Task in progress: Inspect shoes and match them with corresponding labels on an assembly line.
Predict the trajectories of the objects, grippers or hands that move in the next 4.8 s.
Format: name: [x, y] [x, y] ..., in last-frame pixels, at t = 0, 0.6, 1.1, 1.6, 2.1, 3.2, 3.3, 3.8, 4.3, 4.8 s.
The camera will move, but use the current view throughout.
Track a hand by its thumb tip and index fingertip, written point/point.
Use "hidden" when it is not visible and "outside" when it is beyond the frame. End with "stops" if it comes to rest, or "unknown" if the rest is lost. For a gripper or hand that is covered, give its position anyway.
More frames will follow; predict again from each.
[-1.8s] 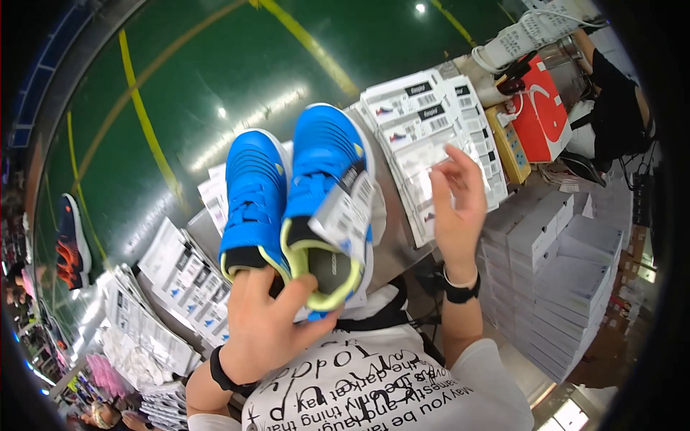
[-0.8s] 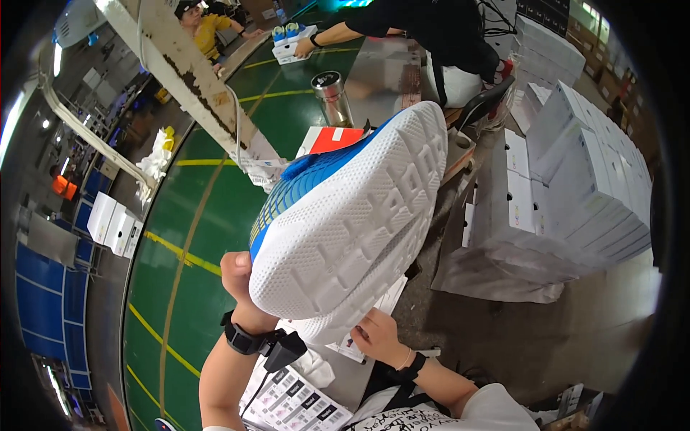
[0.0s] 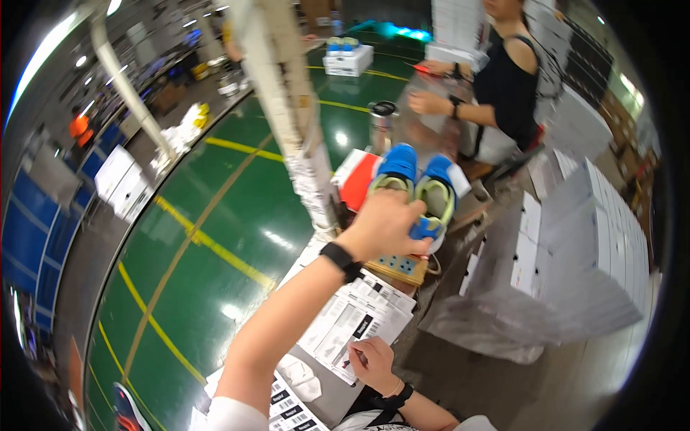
pair of bright blue sneakers: [415, 194] [399, 203] stops
left hand: [422, 243]/[414, 217] [351, 331]/[354, 294] outside/[177, 419] outside outside/[191, 425] outside outside outside unknown
right hand: [351, 351]/[352, 346] [371, 331]/[372, 327] [374, 321]/[374, 318] [302, 406]/[291, 382] [241, 411]/[225, 392] [245, 415]/[235, 400] [252, 415]/[240, 402] [257, 410]/[242, 399] [250, 411]/[243, 405] [249, 408]/[243, 403]

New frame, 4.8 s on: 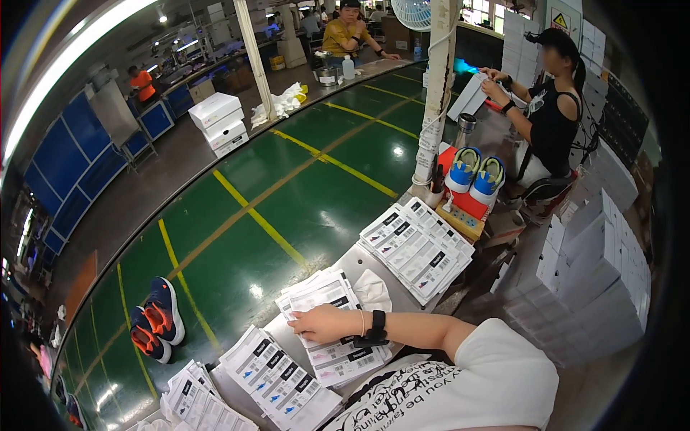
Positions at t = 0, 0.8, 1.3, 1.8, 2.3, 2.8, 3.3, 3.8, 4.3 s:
navy and orange sneaker, left shoe: [149, 335] [149, 335] [147, 327] [147, 325] [156, 303] [299, 337] [309, 349] stops
navy and orange sneaker, right shoe: [165, 310] [165, 310] [172, 306] [171, 303] [172, 302] [337, 311] stops
right hand: [306, 336]/[298, 332] [336, 340]/[325, 320] [373, 337]/[366, 310] [370, 335]/[362, 308] [377, 324]/[375, 307] [356, 344]/[359, 301] [373, 335]/[367, 304] [363, 425]/[349, 420] [347, 365]/[329, 355]

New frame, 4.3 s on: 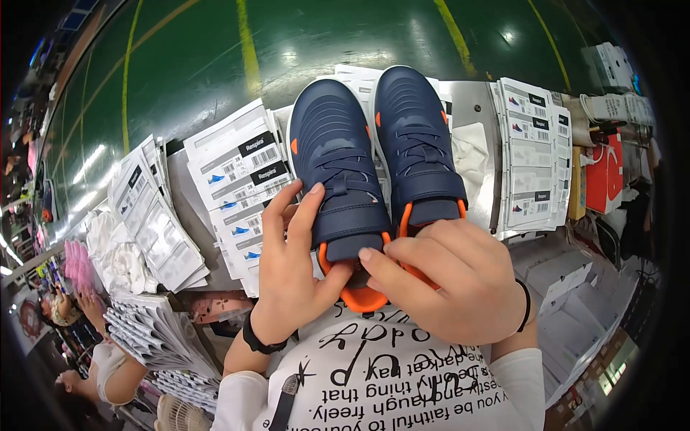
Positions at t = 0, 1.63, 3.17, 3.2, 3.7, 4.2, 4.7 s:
navy and orange sneaker, left shoe: [337, 183] [340, 187] [344, 204] stops
navy and orange sneaker, right shoe: [417, 162] [419, 175] [419, 189] stops
label sheet with three labels: [528, 154] [528, 154] [528, 154] [526, 148] [515, 142] [473, 56] [383, 21]
left hand: [338, 254]/[317, 186] [344, 255]/[343, 228] [315, 228]/[315, 201] [314, 215]/[316, 190] [493, 136]/[478, 137] [496, 63]/[498, 56] outside
right hand: [396, 286]/[384, 255] [437, 228]/[440, 194] [502, 207]/[516, 198] [512, 203]/[526, 199] [489, 208]/[502, 198] [485, 185]/[511, 182] [499, 206]/[511, 197]

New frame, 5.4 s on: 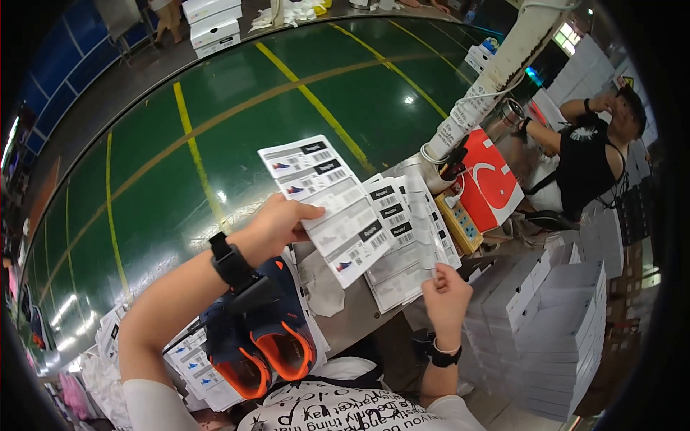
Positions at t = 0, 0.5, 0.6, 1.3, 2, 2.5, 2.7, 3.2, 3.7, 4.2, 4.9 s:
navy and orange sneaker, left shoe: [232, 350] [232, 350] [232, 350] [232, 350] [232, 350] [232, 350] [232, 350] [218, 342] [230, 326] [213, 309] [225, 304]
navy and orange sneaker, right shoe: [278, 323] [278, 323] [278, 323] [278, 323] [278, 323] [278, 323] [278, 323] [278, 323] [295, 296] [317, 297] [322, 285]
barcode label for navy shoes: [371, 195] [378, 194] [379, 195] [385, 178] [426, 192] [462, 206] [437, 213] [375, 229] [317, 242] [233, 162] [356, 178]
nearly empty label sheet: [425, 221] [389, 235] [390, 236] [390, 236] [401, 223] [392, 250] [393, 245] [397, 231] [401, 218] stops
left hand: [321, 210]/[324, 201] [379, 225]/[370, 222] [371, 226]/[370, 219] [381, 225]/[382, 222] [381, 220]/[381, 225] [397, 223]/[361, 237] [320, 299]/[287, 302] [254, 349]/[215, 310] [256, 326]/[240, 314] [211, 264]/[209, 264] [230, 344]/[210, 294]
right hand: [430, 281]/[434, 266] [392, 293]/[395, 282] [383, 266]/[389, 256] [375, 205]/[380, 198] [415, 183]/[415, 185] [465, 233]/[472, 221] [319, 296]/[327, 245] [309, 296]/[315, 253] [309, 283]/[291, 238] [241, 241]/[242, 184] [311, 299]/[332, 223]

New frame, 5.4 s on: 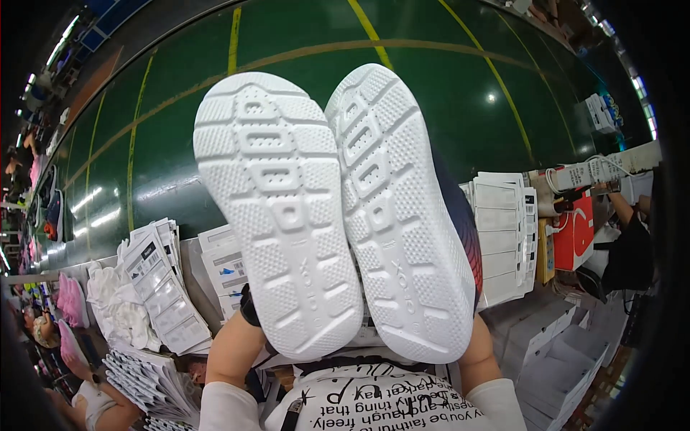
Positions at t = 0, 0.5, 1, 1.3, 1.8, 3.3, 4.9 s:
navy and orange sneaker, left shoe: [278, 210] [319, 97] [334, 94] [340, 95] [448, 98] stops
navy and orange sneaker, right shoe: [404, 210] [398, 85] [520, 109] stops
barcode label for navy shoes: [468, 93] [470, 30] [428, 52] [422, 71] [496, 91] stops
left hand: [311, 212]/[299, 173] [297, 109]/[295, 97] [323, 163]/[314, 133] [356, 159]/[348, 117] [386, 186]/[386, 166] [366, 275]/[380, 266] [340, 197]/[374, 199]
right hand: [452, 216]/[477, 159] [428, 114]/[458, 70] [407, 74]/[417, 82] [404, 76]/[430, 96] [467, 243]/[485, 234] [485, 268]/[488, 264] [359, 169]/[348, 174]

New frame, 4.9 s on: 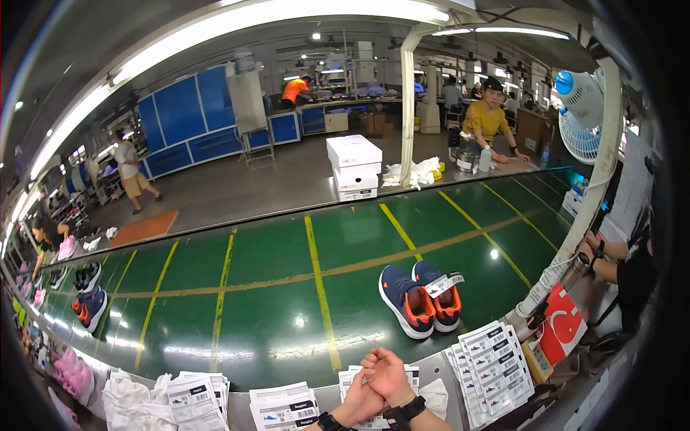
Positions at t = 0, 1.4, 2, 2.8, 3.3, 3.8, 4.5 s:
pair of pink sneakers: hidden hidden hidden [136, 416] [139, 417] [143, 418] [127, 359]
right hand: [382, 349]/[375, 353] [383, 348]/[375, 353] [380, 350]/[372, 355] [412, 343]/[398, 343] [403, 348]/[397, 348] [406, 347]/[399, 348] [398, 349]/[390, 350]

